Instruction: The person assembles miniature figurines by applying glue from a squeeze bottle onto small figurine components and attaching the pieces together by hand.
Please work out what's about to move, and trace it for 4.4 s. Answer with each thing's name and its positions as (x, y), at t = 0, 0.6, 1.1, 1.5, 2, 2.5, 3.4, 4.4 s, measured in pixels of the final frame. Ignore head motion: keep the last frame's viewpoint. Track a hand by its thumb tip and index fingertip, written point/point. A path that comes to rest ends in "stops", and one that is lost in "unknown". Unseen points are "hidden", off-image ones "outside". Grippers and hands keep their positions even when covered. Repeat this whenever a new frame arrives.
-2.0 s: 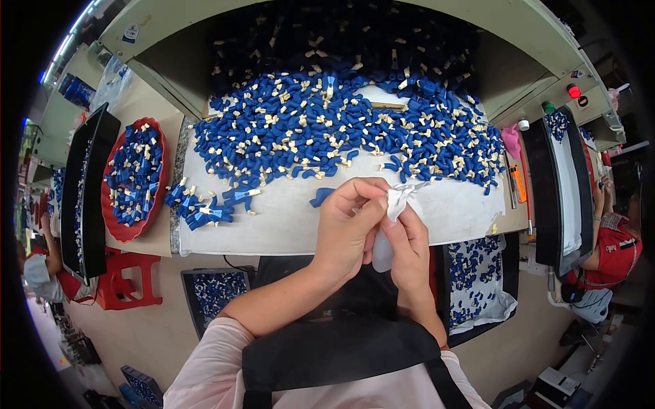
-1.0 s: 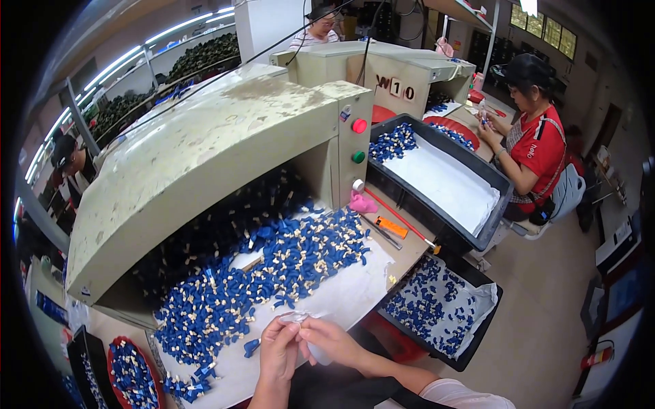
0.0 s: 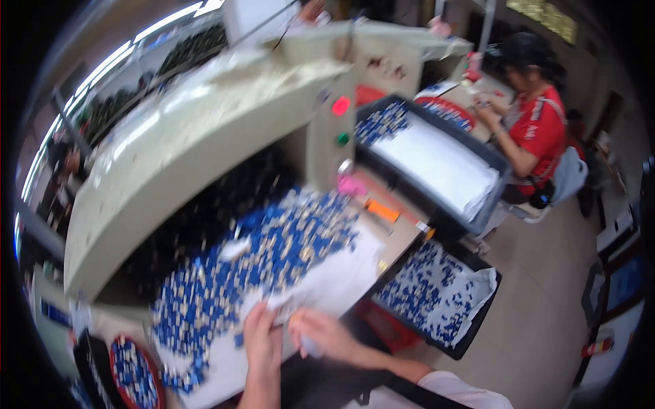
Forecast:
translucent glue squeeze bottle with yellow nozzle: (309, 345) (315, 336) (309, 335) (303, 337) (296, 339) (289, 341) (301, 340) (377, 238)
large crumpled white tissue: (278, 305) (305, 300) (294, 306) (286, 321) (288, 316) (231, 315) (283, 318) (200, 336)
left hand: (272, 307)/(275, 300) (290, 309)/(298, 309) (290, 320)/(289, 318) (277, 324)/(277, 323) (282, 321)/(283, 316) (218, 320)/(219, 315) (278, 318)/(286, 316) (191, 338)/(190, 333)
right hand: (297, 323)/(293, 331) (308, 315)/(302, 323) (301, 323)/(295, 317) (293, 330)/(295, 326) (293, 327)/(289, 318) (287, 341)/(287, 341) (289, 320)/(287, 327) (372, 210)/(363, 216)

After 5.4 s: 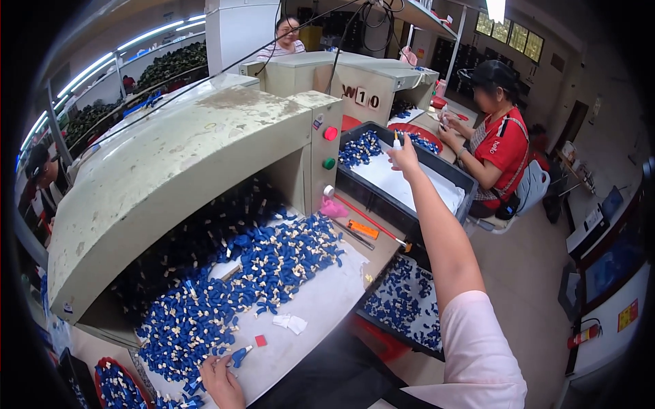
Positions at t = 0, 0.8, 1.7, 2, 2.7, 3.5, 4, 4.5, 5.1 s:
translucent glue squeeze bottle with yellow nozzle: (397, 145) (303, 312) (403, 147) (413, 152) (333, 285) hidden hidden hidden (379, 311)
left hand: (224, 374)/(226, 364) (234, 375)/(226, 365) (222, 374)/(221, 366) (223, 373)/(222, 366) (244, 377)/(245, 370) (267, 377)/(268, 371) (262, 382)/(265, 377) (267, 380)/(268, 376) (248, 378)/(243, 370)
right hand: (388, 154)/(404, 133) (297, 322)/(294, 302) (395, 153)/(401, 146) (406, 161)/(411, 154) (324, 295)/(324, 282) (464, 403)/(470, 369) outside outside (385, 316)/(374, 303)

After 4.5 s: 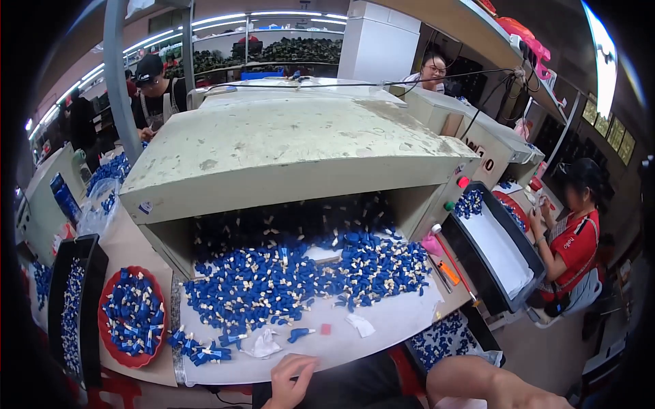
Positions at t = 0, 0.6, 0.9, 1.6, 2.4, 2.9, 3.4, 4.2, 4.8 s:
translucent glue squeeze bottle with yellow nozzle: hidden (452, 334) (442, 269) (444, 276) (458, 287) (346, 334) (348, 333) (395, 333) (400, 335)
blue figurine torso with cream neck peg: (299, 333) (299, 333) (299, 333) (299, 333) (299, 333) (305, 333) (298, 341) (331, 340) (341, 349)
left hand: (313, 361)/(315, 358) (294, 353)/(294, 343) (328, 321)/(304, 273) (273, 305)/(252, 264) (229, 328)/(219, 302) (302, 342)/(299, 329) (300, 347)/(295, 337) (322, 339)/(334, 325) (340, 348)/(341, 332)

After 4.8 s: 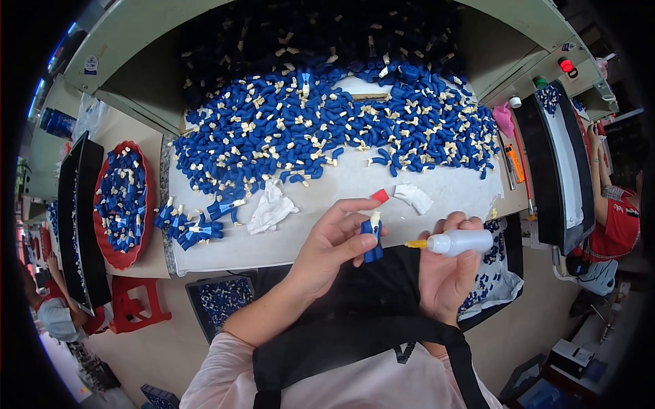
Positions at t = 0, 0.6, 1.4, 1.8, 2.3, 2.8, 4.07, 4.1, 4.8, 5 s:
translucent glue squeeze bottle with yellow nozzle: (458, 242) (453, 232) (435, 278) (430, 276) (427, 277) (426, 277) (421, 278) stops
left hand: (371, 237)/(375, 210) (366, 234)/(382, 211) (365, 241)/(380, 225) (366, 241)/(381, 225) (366, 241)/(377, 228) (365, 242)/(376, 226) (366, 235)/(382, 217) (367, 235)/(383, 217) unknown
right hand: (465, 251)/(465, 224) (460, 241)/(457, 215) (401, 294)/(450, 268) (394, 290)/(445, 268) (392, 293)/(441, 271) (390, 294)/(438, 270) (386, 296)/(432, 272) stops

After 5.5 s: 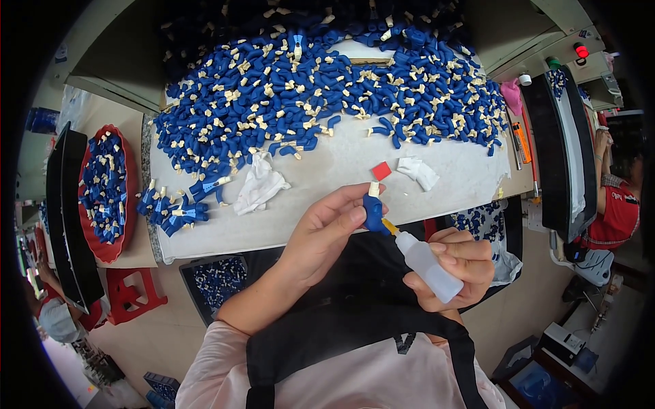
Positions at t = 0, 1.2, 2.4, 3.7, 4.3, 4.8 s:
translucent glue squeeze bottle with yellow nozzle: (429, 267) (351, 138) (414, 260) (403, 271) (373, 281) (388, 279)
blue figurine torso with cream neck peg: (374, 212) (297, 206) (361, 226) (359, 222) (343, 217) (356, 226)
small blue figurine arm with cream hand: hidden hidden (372, 225) (364, 230) (354, 231) (345, 231)
left hand: (361, 210)/(375, 188) (278, 207)/(295, 183) (347, 225)/(358, 206) (352, 235)/(359, 202) (344, 233)/(351, 204) (334, 217)/(360, 195)
right hand: (398, 278)/(443, 258) (352, 142)/(346, 127) (377, 232)/(379, 220) (379, 239)/(373, 227) (366, 249)/(358, 229) (357, 253)/(367, 241)

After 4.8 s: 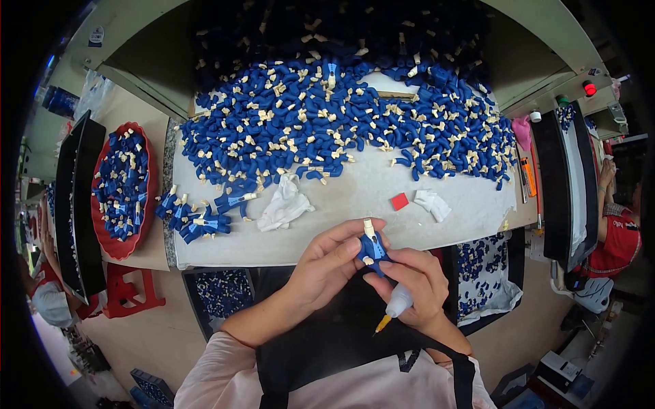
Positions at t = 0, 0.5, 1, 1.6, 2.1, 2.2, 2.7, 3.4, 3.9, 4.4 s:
translucent glue squeeze bottle with yellow nozzle: (399, 301) (409, 297) (413, 294) (413, 295) (413, 294) (413, 294) (410, 295) (443, 263) (482, 270) (475, 262)
blue figurine torso with cream neck peg: (374, 251) (381, 251) (384, 249) (383, 250) (383, 249) (382, 249) (388, 248) (368, 237) stops
small blue figurine arm with cream hand: (363, 255) (368, 254) (373, 253) (371, 252) (372, 254) (371, 254) (374, 252) (361, 237) (362, 242) (361, 234)
left hand: (355, 241)/(378, 222) (361, 239)/(386, 225) (365, 241)/(388, 224) (365, 239)/(388, 225) (364, 241)/(388, 225) (366, 243)/(386, 226) (370, 235)/(395, 221) (378, 247)/(377, 211) (382, 251)/(385, 226) (381, 246)/(383, 223)
right hand: (371, 275)/(384, 265) (384, 269)/(394, 261) (389, 267)/(397, 259) (388, 267)/(395, 259) (389, 268)/(396, 259) (388, 267)/(395, 259) (391, 267)/(394, 262) (429, 269)/(443, 241) (479, 287)/(495, 262) (477, 275)/(485, 252)

